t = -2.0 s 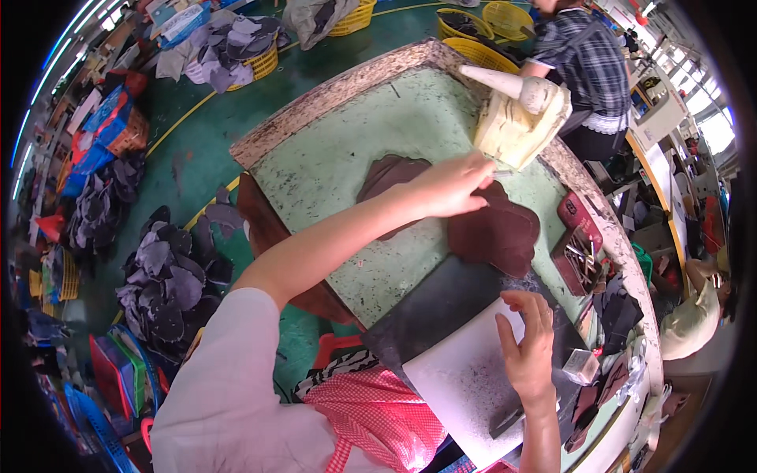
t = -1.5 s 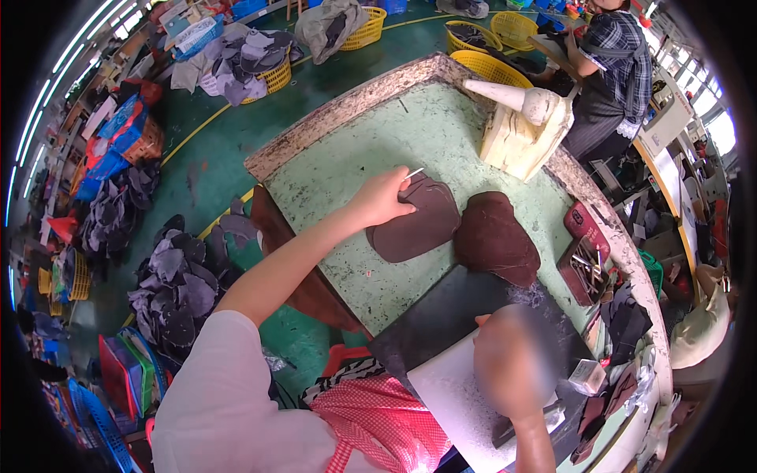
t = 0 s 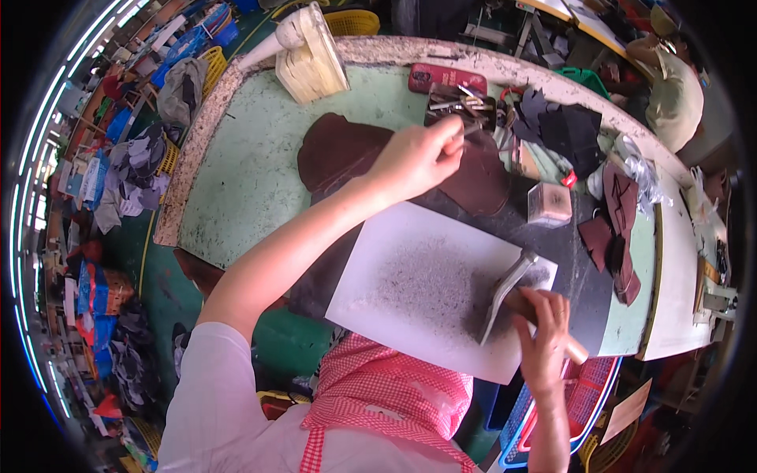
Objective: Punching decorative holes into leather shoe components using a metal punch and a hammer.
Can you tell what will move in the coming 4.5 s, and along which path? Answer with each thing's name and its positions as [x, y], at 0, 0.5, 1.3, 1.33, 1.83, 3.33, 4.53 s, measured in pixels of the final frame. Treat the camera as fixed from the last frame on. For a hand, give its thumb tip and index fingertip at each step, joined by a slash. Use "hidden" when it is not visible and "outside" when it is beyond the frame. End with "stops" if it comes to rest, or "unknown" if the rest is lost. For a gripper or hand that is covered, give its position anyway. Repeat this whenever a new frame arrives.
hammer with wooden handle: [511, 296] [563, 345] [558, 310] [557, 311] [565, 296] [584, 307] [584, 278]
thin metal punch: hidden hidden [560, 173] [569, 172] [498, 177] [505, 281] [481, 251]
brown leather shoe piece: [475, 171] [487, 215] [450, 242] stops
left hand: [459, 161]/[448, 150] [443, 244]/[442, 241] [547, 189]/[546, 186] [565, 187]/[565, 182] [502, 185]/[511, 184] [489, 285]/[492, 273] [475, 274]/[477, 264]
right hand: [523, 321]/[531, 294] [531, 352]/[547, 342] [528, 310]/[541, 305] [527, 309]/[540, 305] [539, 297]/[540, 283] [565, 324]/[563, 321] [577, 307]/[570, 297]

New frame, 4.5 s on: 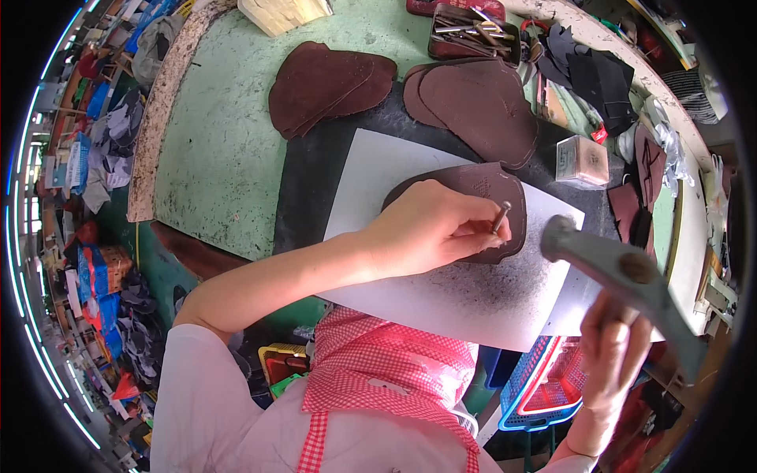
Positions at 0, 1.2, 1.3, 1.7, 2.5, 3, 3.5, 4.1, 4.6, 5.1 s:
hammer with wooden handle: [621, 274] [655, 290] [614, 298] [582, 282] [564, 266] [630, 265] [660, 299] [558, 246] [634, 257] [640, 278]
thin metal punch: [500, 219] [487, 222] [495, 249] hidden hidden [463, 211] [461, 224] [452, 220] [440, 214] [438, 221]
left hand: [491, 248]/[494, 235] [477, 252]/[479, 240] [473, 255]/[477, 245] [461, 260]/[466, 249] [453, 258]/[453, 248] [444, 242]/[447, 231] [438, 250]/[445, 238] [424, 242]/[430, 230] [428, 244]/[431, 232] [416, 241]/[425, 228]
right hand: [614, 319]/[600, 291] [651, 358]/[611, 327] [584, 321]/[575, 314] [561, 330]/[564, 292] [551, 316]/[542, 306] [625, 325]/[575, 296] [607, 365]/[591, 330] [553, 299]/[535, 300] [595, 339]/[564, 337] [598, 375]/[569, 312]

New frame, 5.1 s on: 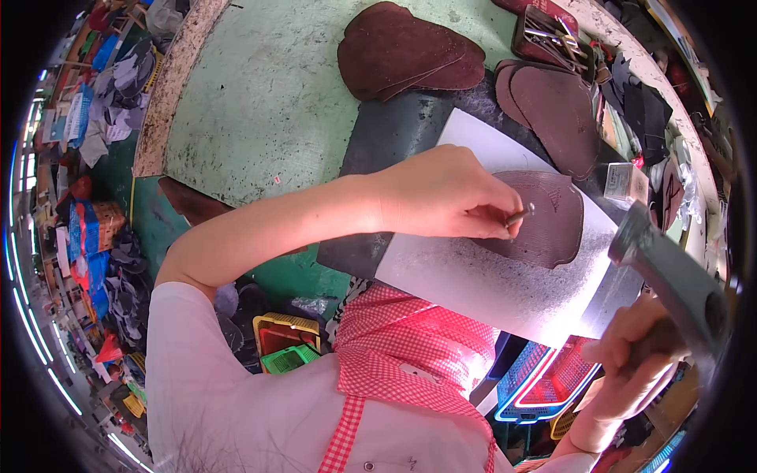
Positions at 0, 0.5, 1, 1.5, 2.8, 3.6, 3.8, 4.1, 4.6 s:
hammer with wooden handle: [680, 296] [598, 258] [663, 274] [622, 251] [593, 288] [672, 313] [626, 294] [666, 335] [631, 290]
thin metal punch: [518, 216] [512, 204] [505, 193] [496, 179] [564, 225] [569, 242] [570, 250] [571, 262] [553, 244]
left hand: [495, 233]/[503, 221] [489, 230]/[493, 222] [491, 219]/[495, 215] [499, 199]/[499, 198] [553, 249]/[557, 246] [554, 262]/[555, 254] [548, 265]/[551, 255] [550, 268]/[557, 257] [534, 259]/[541, 250]
right hand: [660, 359]/[627, 314] [582, 309]/[576, 290] [663, 324]/[625, 313] [610, 291]/[596, 277] [582, 321]/[581, 298] [616, 363]/[607, 349] [619, 334]/[608, 313] [633, 370]/[616, 367] [613, 333]/[609, 307]

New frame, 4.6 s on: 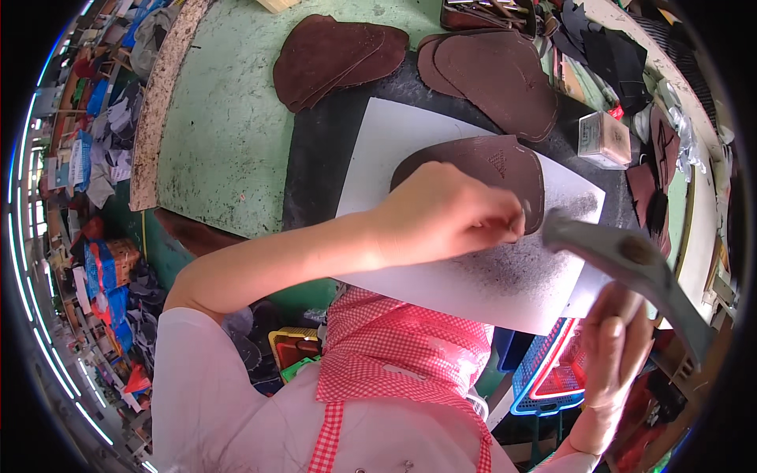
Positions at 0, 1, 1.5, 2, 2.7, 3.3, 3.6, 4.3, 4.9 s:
hammer with wooden handle: [627, 260] [651, 287] [621, 248] [682, 266] [641, 241] [711, 273] [650, 230] [578, 225] [645, 225]
thin metal punch: [520, 216] [515, 238] [502, 213] [500, 198] [482, 197] [478, 202] [469, 194] [456, 192] [444, 191]
left hand: [500, 237]/[507, 226] [491, 242]/[496, 228] [479, 234]/[482, 223] [482, 235]/[490, 219] [460, 230]/[462, 216] [459, 226]/[460, 217] [453, 225]/[455, 211] [438, 227]/[440, 213] [428, 219]/[435, 208]
right hand: [607, 317]/[604, 284] [575, 355]/[565, 339] [610, 317]/[590, 296] [636, 351]/[622, 361] [599, 336]/[590, 320] [616, 376]/[619, 358] [610, 334]/[589, 322] [561, 301]/[555, 288] [600, 353]/[573, 335]

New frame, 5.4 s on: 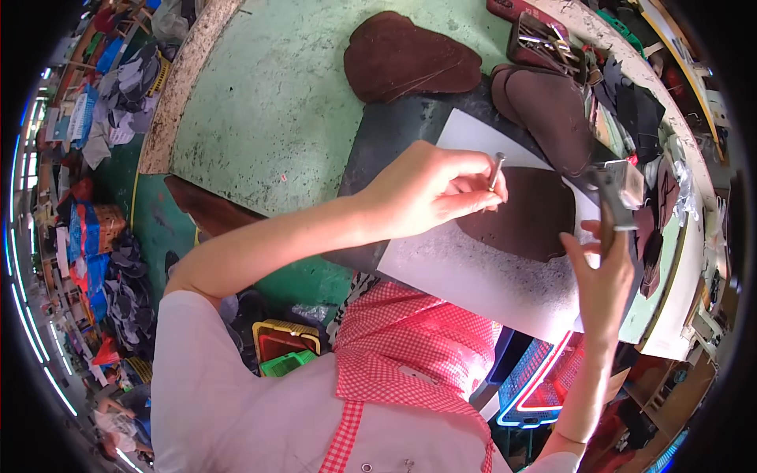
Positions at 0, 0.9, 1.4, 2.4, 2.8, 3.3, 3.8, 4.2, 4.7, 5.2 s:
hammer with wooden handle: [612, 207] [609, 220] [614, 263] [685, 294] [668, 288] [654, 272] [656, 272] [636, 282] [648, 309] [637, 279]
thin metal punch: [493, 180] [504, 176] [647, 163] [580, 207] [579, 213] [580, 213] [581, 212] [582, 232] [582, 257] [576, 237]
brown leather shoe piece: [520, 215] [558, 170] stops
left hand: [490, 196]/[493, 196] [514, 205]/[517, 195] [638, 170]/[637, 165] [573, 232]/[578, 226] [572, 232]/[575, 223] [573, 234]/[576, 226] [571, 239]/[574, 228] [565, 246]/[574, 238] [558, 254]/[570, 241] [554, 249]/[565, 241]
right hand: [577, 235]/[595, 224] [590, 257]/[593, 225] [592, 295]/[603, 265] [670, 327]/[660, 311] [656, 321]/[652, 294] [645, 306]/[648, 271] [646, 305]/[641, 283] [618, 318]/[626, 295] [636, 322]/[631, 321] [618, 319]/[622, 295]

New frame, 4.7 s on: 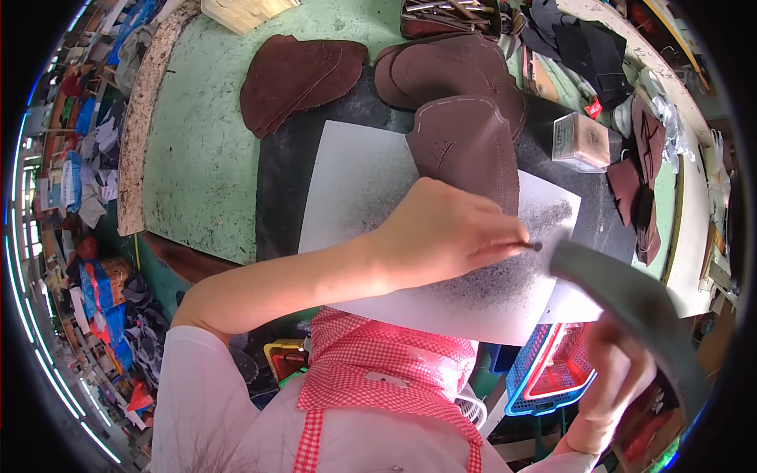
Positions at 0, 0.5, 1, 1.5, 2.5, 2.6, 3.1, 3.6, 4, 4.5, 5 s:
hammer with wooden handle: [627, 302] [606, 265] [634, 263] [645, 259] [660, 274] [678, 306] [650, 274] [635, 271] [600, 273] [665, 326] [629, 305]
thin metal punch: [528, 246] [513, 225] [497, 202] [500, 209] [525, 201] [539, 222] [519, 206] [520, 206] [514, 226] [539, 253] [512, 201]
left hand: [495, 247]/[508, 229] [488, 244]/[501, 231] [484, 234]/[491, 223] [486, 238]/[486, 227] [517, 229]/[521, 216] [523, 243]/[528, 225] [511, 233]/[515, 220] [508, 233]/[513, 224] [502, 252]/[509, 235] [515, 261]/[521, 244] [503, 234]/[508, 224]
right hand: [609, 323]/[606, 316] [580, 321]/[589, 286] [624, 315]/[603, 301] [620, 325]/[601, 300] [653, 303]/[645, 273] [615, 391]/[602, 353] [628, 315]/[618, 287] [621, 317]/[612, 287] [588, 320]/[596, 292] [613, 353]/[618, 318] [612, 339]/[625, 302]

